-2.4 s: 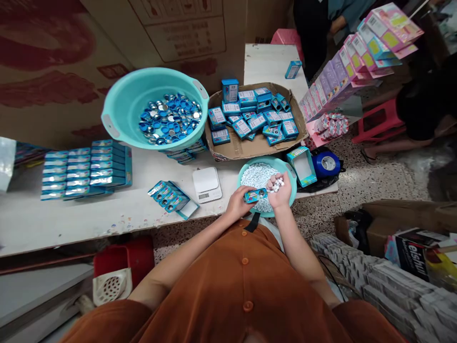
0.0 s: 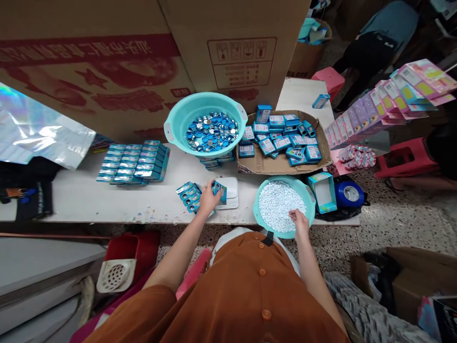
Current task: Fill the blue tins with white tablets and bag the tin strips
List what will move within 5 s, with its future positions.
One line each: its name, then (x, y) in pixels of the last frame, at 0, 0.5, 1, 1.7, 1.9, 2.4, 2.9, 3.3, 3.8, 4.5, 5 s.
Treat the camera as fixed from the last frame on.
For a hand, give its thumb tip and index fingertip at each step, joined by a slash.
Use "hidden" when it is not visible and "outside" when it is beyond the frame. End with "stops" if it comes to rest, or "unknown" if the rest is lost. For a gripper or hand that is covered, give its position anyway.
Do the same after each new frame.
handful of white tablets: hidden hidden hidden hidden hidden hidden hidden (280, 213) (261, 205) (225, 178) (220, 177)
left hand: (220, 191)/(213, 181) (221, 184)/(215, 182) (222, 175)/(218, 183) (197, 196)/(197, 202) (192, 203)/(195, 209) (187, 211)/(188, 215) (187, 229)/(189, 233) (206, 202)/(208, 188) (218, 189)/(219, 183) (189, 208)/(187, 195) (180, 208)/(178, 197)
right hand: (296, 209)/(291, 212) (296, 218)/(291, 222) (296, 216)/(290, 219) (282, 213)/(280, 216) (278, 213)/(276, 216) (265, 212)/(271, 209) (268, 206)/(269, 212) (280, 202)/(280, 209) (264, 195)/(262, 199) (232, 171)/(227, 174) (228, 169)/(223, 176)

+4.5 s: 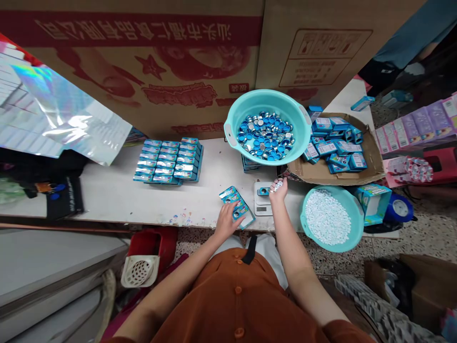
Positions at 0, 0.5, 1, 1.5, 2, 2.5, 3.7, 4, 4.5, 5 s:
left hand: (244, 216)/(240, 202) (236, 216)/(233, 204) (233, 216)/(231, 205) (234, 213)/(234, 206) (238, 212)/(238, 205) (236, 212)/(236, 205) (246, 187)/(246, 182) (249, 182)/(245, 176) (253, 178)/(252, 177) (267, 190)/(266, 189)
right hand: (285, 178)/(281, 181) (283, 176)/(276, 183) (281, 175)/(275, 185) (291, 181)/(285, 190) (282, 179)/(274, 185) (283, 181)/(272, 186) (314, 215)/(318, 216) (317, 214)/(315, 220) (335, 215)/(331, 219) (326, 214)/(329, 214)

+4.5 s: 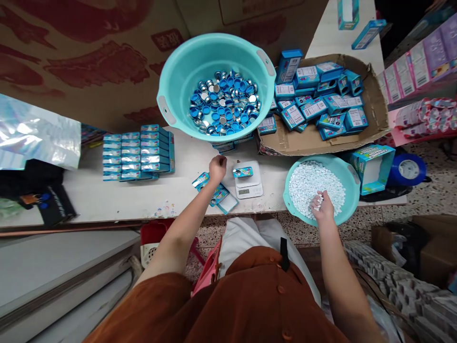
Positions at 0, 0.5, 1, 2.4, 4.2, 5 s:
handful of white tablets: (317, 202) (311, 196) (284, 183) (240, 168) hidden hidden
left hand: (226, 160)/(227, 159) (237, 171)/(238, 171) (227, 189)/(226, 184) (226, 173)/(229, 171) (226, 173)/(226, 170) (268, 190)/(265, 177)
right hand: (324, 189)/(319, 194) (313, 188)/(315, 189) (287, 173)/(286, 177) (248, 153)/(241, 161) (304, 179)/(300, 181) (326, 208)/(321, 205)

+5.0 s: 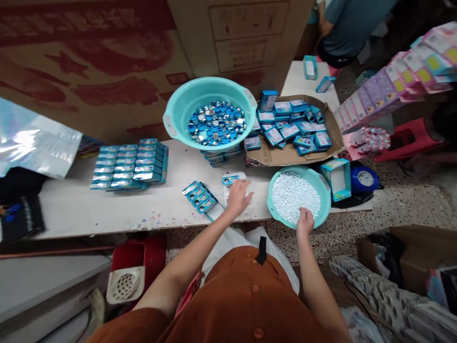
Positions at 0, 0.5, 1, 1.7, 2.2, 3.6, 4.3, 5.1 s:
blue tin: (231, 180) (233, 185) (211, 214) (214, 207) stops
blue tin: hidden hidden hidden hidden hidden hidden (292, 180) (299, 197)
handful of white tablets: hidden hidden hidden hidden hidden hidden (307, 197) (318, 192)
left hand: (253, 193)/(250, 183) (231, 191)/(230, 184) (211, 221)/(207, 214) (214, 212)/(208, 201) (215, 213)/(209, 199) unknown
right hand: (304, 210)/(300, 209) (301, 207)/(297, 207) (292, 202)/(288, 202) (298, 210)/(294, 210) (291, 206)/(287, 207) (288, 190)/(288, 189) (304, 187)/(301, 190) (319, 183)/(321, 185)

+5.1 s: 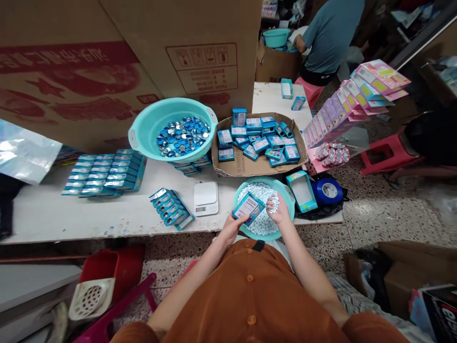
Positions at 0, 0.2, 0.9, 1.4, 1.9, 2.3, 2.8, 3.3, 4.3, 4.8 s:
blue tin: (248, 208) (252, 210) (260, 210) (260, 213) (259, 211) (259, 210) (259, 210) (260, 210) (243, 211) (245, 209)
left hand: (249, 215)/(245, 207) (253, 219)/(244, 206) (257, 219)/(256, 208) (260, 219)/(261, 208) (260, 219)/(259, 207) (260, 217)/(260, 205) (260, 217)/(260, 206) (261, 216)/(260, 205) (244, 219)/(238, 214) (247, 217)/(241, 212)
right hand: (276, 194)/(275, 196) (280, 192)/(280, 193) (283, 189)/(281, 186) (277, 193)/(274, 195) (278, 192)/(274, 199) (276, 190)/(271, 195) (276, 190)/(270, 197) (277, 190)/(266, 199) stops

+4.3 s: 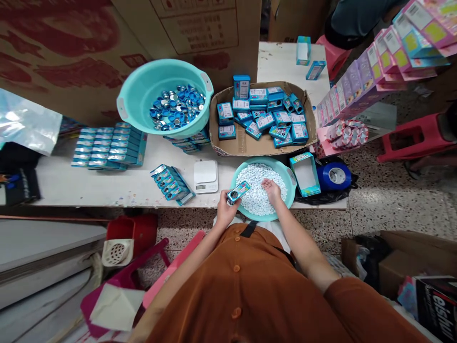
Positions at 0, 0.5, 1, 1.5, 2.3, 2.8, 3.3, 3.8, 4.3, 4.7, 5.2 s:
blue tin: (239, 191) (241, 190) (244, 191) (249, 187) (258, 193) (259, 193) (261, 192) (260, 193) (261, 191) (251, 194) (249, 189)
handful of white tablets: hidden hidden hidden (275, 182) (269, 184) (269, 184) (268, 188) hidden hidden hidden hidden
left hand: (240, 200)/(234, 194) (243, 197)/(237, 192) (244, 197)/(239, 190) (247, 196)/(246, 184) (257, 199)/(261, 186) (259, 199)/(263, 186) (262, 199)/(264, 186) (261, 199)/(263, 186) (262, 197)/(260, 187) (256, 199)/(251, 190) (250, 197)/(246, 188)
right hand: (270, 179)/(265, 181) (270, 179)/(266, 182) (258, 192)/(262, 190) (281, 168)/(277, 175) (278, 168)/(271, 181) (274, 172)/(270, 178) (279, 171)/(269, 183) (277, 173)/(266, 185) (302, 168)/(291, 174) (260, 196)/(262, 191) (278, 177)/(273, 184)

